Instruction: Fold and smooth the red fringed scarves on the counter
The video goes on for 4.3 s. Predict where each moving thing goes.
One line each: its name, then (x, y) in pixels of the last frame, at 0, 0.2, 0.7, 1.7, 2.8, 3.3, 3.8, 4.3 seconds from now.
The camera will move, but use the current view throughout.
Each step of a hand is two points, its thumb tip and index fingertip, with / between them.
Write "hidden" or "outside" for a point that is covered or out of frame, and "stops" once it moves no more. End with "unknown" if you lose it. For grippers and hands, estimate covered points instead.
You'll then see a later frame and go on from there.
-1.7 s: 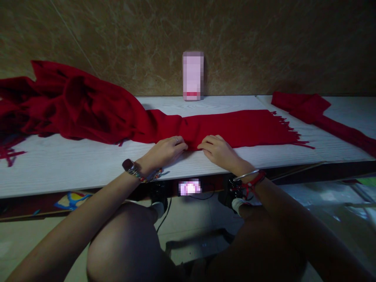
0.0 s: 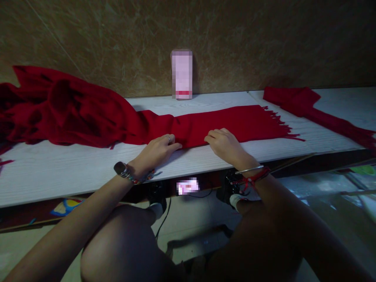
left hand: (179, 146)/(178, 149) (181, 146)/(179, 149) (178, 152)/(183, 151) (178, 153)/(182, 152) (176, 148)/(178, 147) (189, 145)/(186, 146) (188, 152)/(193, 151) (188, 154)/(193, 152)
right hand: (210, 139)/(205, 144) (218, 139)/(213, 143) (207, 148)/(204, 152) (232, 149)/(226, 140) (205, 142)/(202, 145) (205, 139)/(202, 143) (212, 148)/(201, 148) (204, 142)/(199, 144)

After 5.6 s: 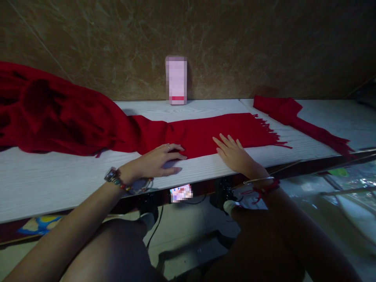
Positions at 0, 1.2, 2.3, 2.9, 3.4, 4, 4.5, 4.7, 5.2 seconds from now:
left hand: (180, 169)/(185, 161) (182, 163)/(184, 159) (179, 162)/(184, 151) (175, 156)/(175, 142) (179, 133)/(178, 126) (177, 134)/(170, 125) (175, 135)/(165, 125) (174, 134)/(164, 125) (189, 141)/(182, 130)
right hand: (217, 150)/(212, 139) (178, 120)/(174, 120) (177, 120)/(175, 119) (176, 125)/(176, 117) (181, 141)/(182, 131) (205, 137)/(205, 128) (207, 144)/(204, 134) (216, 143)/(214, 133) (203, 145)/(199, 135)

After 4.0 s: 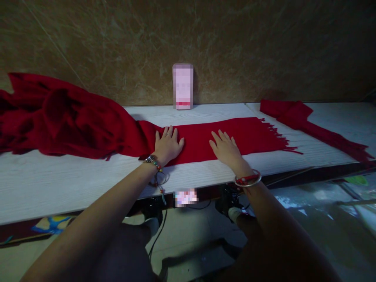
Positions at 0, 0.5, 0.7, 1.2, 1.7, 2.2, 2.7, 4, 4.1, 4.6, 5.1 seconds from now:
red fringed scarf: (153, 139) (154, 140) (154, 139) (155, 141) (157, 141) (170, 140) (173, 135) (169, 134) stops
left hand: (182, 138)/(175, 129) (181, 139)/(171, 130) (179, 139)/(170, 130) (194, 145)/(188, 135) (195, 145)/(189, 135) (211, 144)/(205, 135) (173, 145)/(175, 136) (166, 150)/(172, 149) (165, 149)/(169, 148) (163, 147)/(166, 149) (170, 151)/(171, 152)
right hand: (210, 142)/(210, 133) (212, 149)/(209, 138) (222, 147)/(219, 137) (208, 150)/(205, 139) (236, 146)/(234, 137) (251, 142)/(248, 135) (199, 150)/(190, 143) (186, 158)/(181, 151) (188, 155)/(183, 151) (193, 147)/(190, 153) (191, 152)/(188, 153)

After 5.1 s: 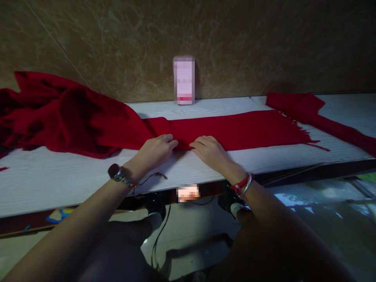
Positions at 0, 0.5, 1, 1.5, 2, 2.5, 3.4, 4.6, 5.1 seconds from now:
left hand: (172, 147)/(173, 148) (175, 148)/(176, 150) (174, 144)/(176, 146) (175, 151)/(181, 153) (177, 149)/(177, 151) (178, 152)/(178, 153) (177, 156)/(185, 155) (184, 145)/(178, 137) (187, 145)/(189, 135)
right hand: (192, 148)/(190, 149) (193, 146)/(190, 150) (199, 142)/(193, 148) (199, 150)/(191, 154) (201, 146)/(195, 152) (200, 150)/(194, 154) (200, 153)/(194, 157) stops

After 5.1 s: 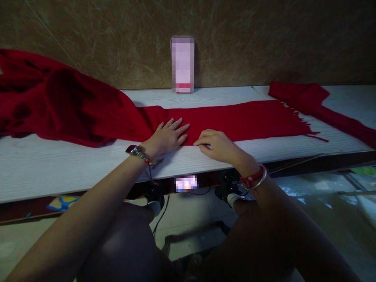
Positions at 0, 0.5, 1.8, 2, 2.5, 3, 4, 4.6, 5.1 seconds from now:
left hand: (185, 135)/(188, 125) (187, 129)/(185, 119) (184, 120)/(176, 112) (185, 121)/(177, 113) (184, 121)/(176, 113) (185, 121)/(176, 112) (185, 122)/(179, 112) (184, 122)/(180, 113) (183, 123)/(182, 115)
right hand: (200, 145)/(192, 148) (200, 144)/(192, 149) (200, 144)/(193, 149) (199, 142)/(192, 147) (194, 131)/(193, 122) (193, 116)/(193, 106) (201, 127)/(199, 117) (193, 135)/(193, 124) (246, 134)/(242, 125)

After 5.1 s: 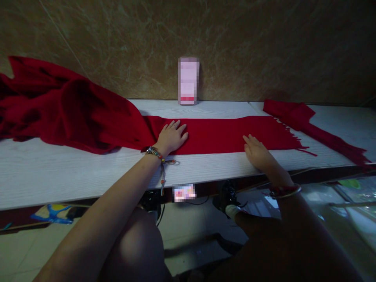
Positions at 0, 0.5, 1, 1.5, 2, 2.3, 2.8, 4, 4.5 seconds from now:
left hand: (187, 133)/(185, 125) (188, 141)/(190, 137) (165, 149)/(170, 146) (164, 146)/(168, 147) (165, 145)/(171, 146) (166, 147)/(171, 149) (170, 149)/(172, 149) stops
right hand: (244, 145)/(241, 137) (239, 146)/(228, 141) (199, 157)/(194, 155) (188, 151)/(185, 153) (189, 147)/(185, 152) (189, 148)/(185, 153) (190, 147)/(184, 153) (190, 147)/(184, 153) (187, 150)/(183, 152)

